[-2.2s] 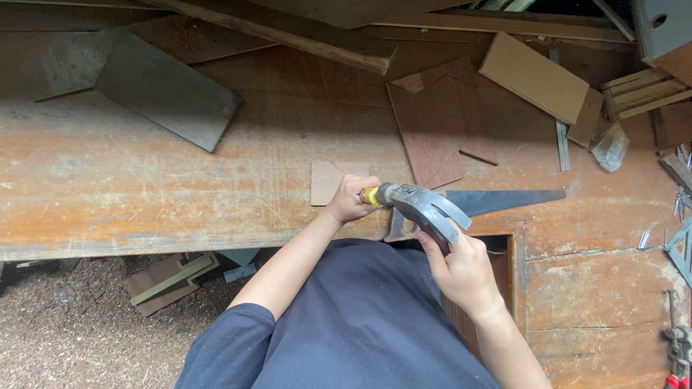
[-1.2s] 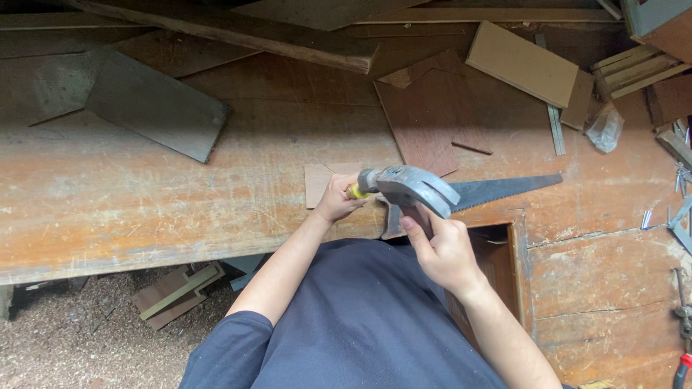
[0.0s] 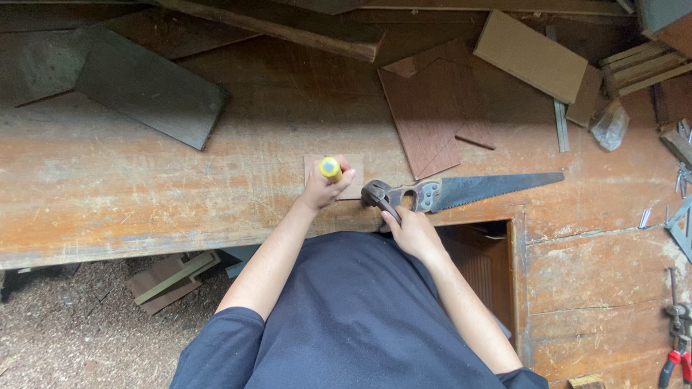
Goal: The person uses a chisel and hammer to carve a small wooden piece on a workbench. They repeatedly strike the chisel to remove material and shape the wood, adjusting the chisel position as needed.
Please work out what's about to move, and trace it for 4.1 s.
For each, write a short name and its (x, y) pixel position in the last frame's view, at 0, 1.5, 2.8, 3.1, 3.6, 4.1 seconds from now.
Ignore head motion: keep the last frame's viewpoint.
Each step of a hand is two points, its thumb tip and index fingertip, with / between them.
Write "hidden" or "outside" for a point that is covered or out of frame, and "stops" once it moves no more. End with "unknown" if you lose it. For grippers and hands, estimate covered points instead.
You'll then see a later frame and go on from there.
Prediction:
claw hammer: (379, 198) (383, 198) (382, 196) (384, 195) (386, 195) (444, 189)
yellow-handled chisel: (331, 170) (312, 159) (321, 167) (347, 177) (353, 187) (360, 192)
left hand: (354, 174)/(348, 177) (328, 148)/(318, 157) (341, 169)/(338, 169) (369, 183)/(357, 186) (374, 180)/(365, 183) (380, 185)/(369, 188)
right hand: (385, 213)/(392, 218) (385, 211)/(394, 215) (385, 210)/(395, 212) (386, 210)/(395, 214) (387, 210)/(395, 212) (436, 214)/(439, 198)

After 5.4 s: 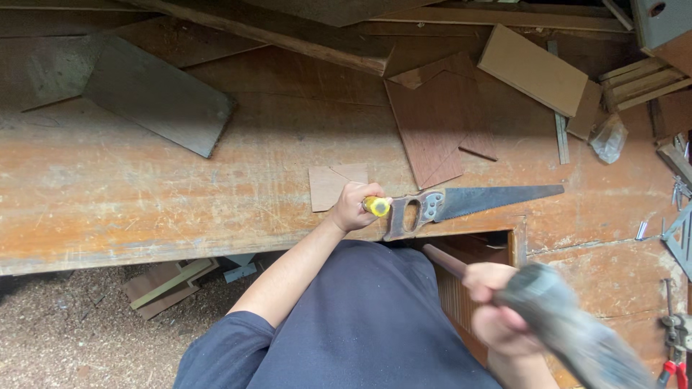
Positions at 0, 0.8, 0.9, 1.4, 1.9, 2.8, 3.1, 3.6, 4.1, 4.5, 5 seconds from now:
claw hammer: (546, 308) (523, 248) (553, 287) (437, 215) (545, 330) (531, 253) (430, 225) (400, 209) (387, 208) stops
yellow-handled chisel: (374, 205) (374, 206) (375, 206) (370, 206) (373, 206) (375, 201) (373, 204) (359, 189) (329, 163) (297, 165) (300, 184)
left hand: (392, 201)/(381, 202) (393, 202)/(382, 203) (392, 203)/(381, 203) (386, 200)/(376, 200) (388, 202)/(379, 202) (391, 198)/(380, 199) (389, 205)/(380, 202) (378, 189)/(370, 191) (345, 156)/(340, 159) (292, 142)/(288, 146) (314, 172)/(308, 178)
right hand: (496, 305)/(487, 287) (482, 250)/(484, 239) (499, 278)/(501, 263) (425, 230)/(429, 220) (487, 305)/(475, 296) (515, 275)/(483, 242) (430, 255)/(434, 235) (401, 227)/(403, 220) (388, 224)/(392, 224) stops

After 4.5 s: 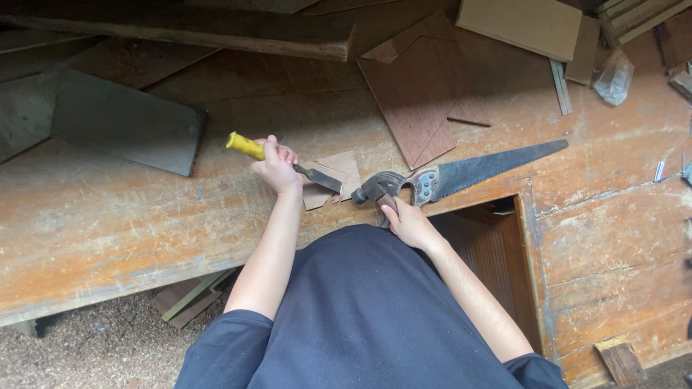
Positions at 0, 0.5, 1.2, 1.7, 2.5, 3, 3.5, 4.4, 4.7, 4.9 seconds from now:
yellow-handled chisel: (281, 161) (284, 181) (311, 179) (305, 186) (310, 191) (301, 175) (335, 158) (351, 159) (358, 165) (360, 167)
left hand: (272, 138)/(268, 143) (296, 167)/(291, 174) (338, 175)/(332, 184) (333, 178)/(327, 185) (332, 179)/(329, 186) (324, 170)/(320, 177) (362, 164)/(350, 168) (372, 163)/(363, 167) (375, 168)/(367, 171) (378, 171)/(368, 172)

